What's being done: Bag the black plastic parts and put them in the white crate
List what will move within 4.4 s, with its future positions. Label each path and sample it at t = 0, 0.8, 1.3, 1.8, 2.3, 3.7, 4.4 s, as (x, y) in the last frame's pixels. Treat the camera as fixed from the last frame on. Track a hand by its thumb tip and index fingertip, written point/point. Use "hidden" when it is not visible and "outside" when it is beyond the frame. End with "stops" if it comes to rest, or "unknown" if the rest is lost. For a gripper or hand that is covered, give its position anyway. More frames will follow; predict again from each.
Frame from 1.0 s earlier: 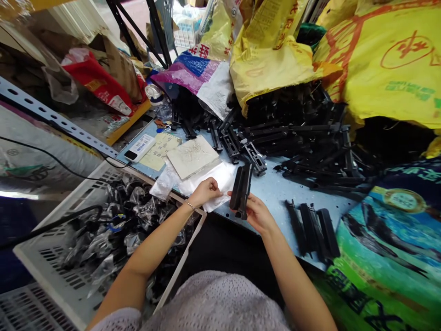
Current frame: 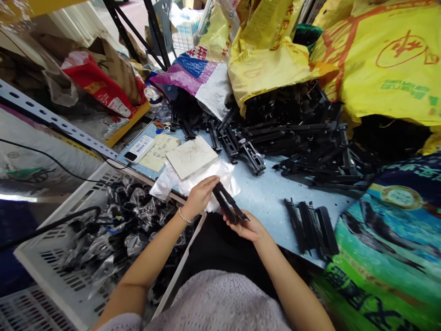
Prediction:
pair of black plastic brackets: (229, 204) (230, 190) (223, 186) (196, 210) (169, 235) stops
small clear plastic bag: (219, 187) (230, 182) (223, 180) (198, 209) (171, 235) stops
pair of black plastic brackets: (301, 224) (301, 224) (301, 224) (301, 224) (301, 224) (301, 224) (274, 216)
left hand: (212, 191)/(223, 182) (220, 207)/(225, 191) (226, 213)/(227, 199) (169, 224)/(169, 227) (167, 272)/(165, 269) (252, 205)/(246, 202) (238, 203)/(249, 198)
right hand: (233, 211)/(226, 212) (230, 197)/(227, 194) (232, 192)/(229, 188) (204, 236)/(200, 235) (189, 216)/(192, 216) (255, 197)/(258, 199) (294, 218)/(289, 215)

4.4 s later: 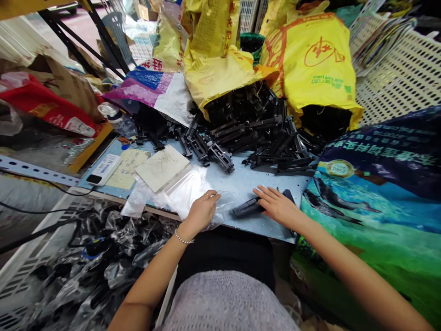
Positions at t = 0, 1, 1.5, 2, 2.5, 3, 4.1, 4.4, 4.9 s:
pair of black plastic brackets: (248, 208) (226, 205) (226, 193) (210, 201) (204, 204) (204, 203) (200, 214) (217, 223) (227, 226)
small clear plastic bag: (220, 203) (220, 189) (223, 186) (209, 192) (202, 194) (203, 196) (202, 208) (232, 195) (242, 197)
left hand: (213, 203)/(222, 196) (213, 212)/(216, 198) (221, 215)/(220, 213) (212, 218)/(209, 206) (200, 217)/(203, 206) (187, 208)/(201, 207) (194, 233)/(194, 213) (211, 229)/(214, 216) (214, 239)/(219, 226)
right hand: (264, 206)/(260, 204) (235, 209)/(227, 195) (228, 205)/(229, 199) (223, 205)/(217, 203) (220, 208)/(214, 207) (216, 213)/(209, 212) (214, 213)/(214, 198) (247, 187)/(244, 187) (253, 182)/(252, 179)

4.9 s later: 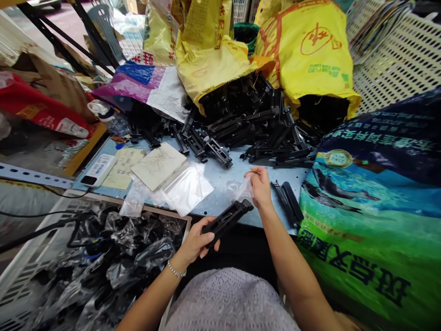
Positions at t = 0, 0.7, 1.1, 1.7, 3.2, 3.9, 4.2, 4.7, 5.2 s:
pair of black plastic brackets: (227, 221) (226, 218) (226, 222) (223, 206) (213, 200) (223, 215) (229, 224) (228, 224) (222, 225)
small clear plastic bag: (241, 190) hidden hidden hidden (245, 218) (252, 242) (264, 238) (267, 242) (257, 245)
left hand: (214, 234)/(219, 221) (209, 238)/(215, 221) (209, 243)/(215, 222) (223, 215)/(222, 202) (220, 209)/(210, 189) (224, 229)/(219, 201) (227, 239)/(224, 208) (228, 238)/(224, 208) (219, 236)/(218, 209)
right hand: (252, 175)/(251, 172) (239, 219)/(233, 198) (241, 224)/(234, 202) (226, 213)/(226, 201) (237, 199)/(241, 209) (236, 214)/(234, 226) (241, 214)/(243, 233) (242, 218)/(243, 239) (234, 218)/(234, 236)

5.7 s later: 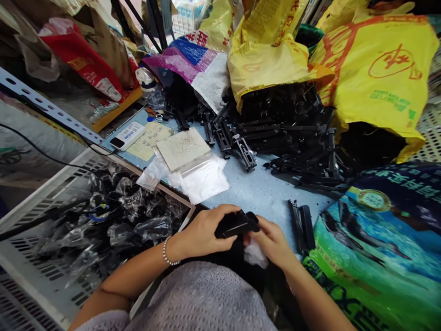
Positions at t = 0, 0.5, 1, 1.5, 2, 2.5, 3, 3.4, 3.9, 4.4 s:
pair of black plastic brackets: (237, 224) (238, 223) (239, 228) (234, 221) (229, 210) (230, 205) (233, 203) (231, 203) (240, 199) (285, 207)
small clear plastic bag: (256, 255) (247, 240) (280, 256) (251, 248) hidden hidden hidden hidden hidden (243, 185)
left hand: (233, 236)/(240, 210) (232, 235)/(240, 211) (236, 242)/(241, 211) (234, 239)/(235, 207) (232, 223)/(232, 201) (232, 216)/(231, 197) (236, 215)/(232, 196) (236, 211)/(232, 198) (244, 189)/(239, 181) (249, 188)/(242, 173)
right hand: (249, 226)/(246, 237) (245, 225)/(247, 233) (257, 223)/(251, 244) (249, 227)/(248, 235) (241, 217)/(242, 217) (239, 212)/(240, 213) (245, 209)/(242, 212) (243, 208)/(244, 205) (263, 187)/(250, 181) (276, 211)/(265, 204)

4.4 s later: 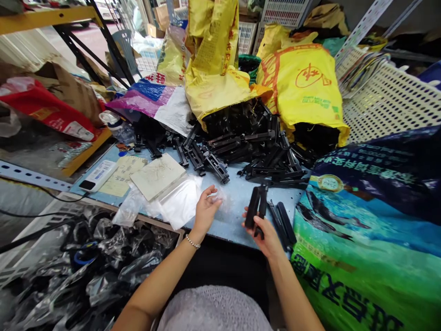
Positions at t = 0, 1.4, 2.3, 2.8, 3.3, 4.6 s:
pair of black plastic brackets: (256, 210) (241, 207) (217, 206) (137, 271) (138, 266) (138, 266)
small clear plastic bag: (218, 199) (219, 198) (220, 197) (140, 269) (140, 265) (140, 265)
pair of black plastic brackets: (283, 224) (283, 224) (283, 224) (273, 210) (238, 204) (192, 212)
left hand: (223, 200)/(215, 187) (207, 200)/(217, 190) (212, 222)/(215, 202) (110, 292)/(115, 293) (156, 281)/(156, 285) (173, 203)/(183, 187)
right hand: (250, 216)/(242, 211) (241, 220)/(236, 220) (220, 224)/(218, 219) (264, 214)/(274, 200) (247, 213)/(251, 204) (196, 222)/(195, 219)

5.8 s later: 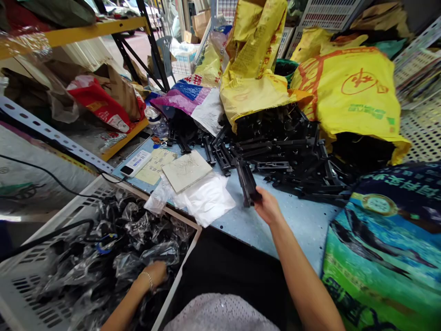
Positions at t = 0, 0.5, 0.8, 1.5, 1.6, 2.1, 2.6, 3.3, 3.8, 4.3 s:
black plastic bracket: (247, 181) (244, 206) (240, 206) (250, 211) (250, 214) (251, 206) (240, 198) (295, 245) hidden hidden
black plastic bracket: hidden hidden hidden (291, 177) (292, 189) (268, 234) (268, 234) (257, 208) (270, 209) (251, 201)
black plastic bracket: hidden hidden hidden hidden (308, 196) (301, 207) (293, 222) stops
right hand: (254, 186)/(247, 186) (257, 210)/(254, 211) (253, 216)/(249, 225) (297, 183)/(299, 171) (296, 189)/(296, 178) (266, 198)/(264, 201) (247, 222)/(249, 226) (297, 233)/(297, 218) (283, 212)/(283, 207) (253, 227)/(251, 232)

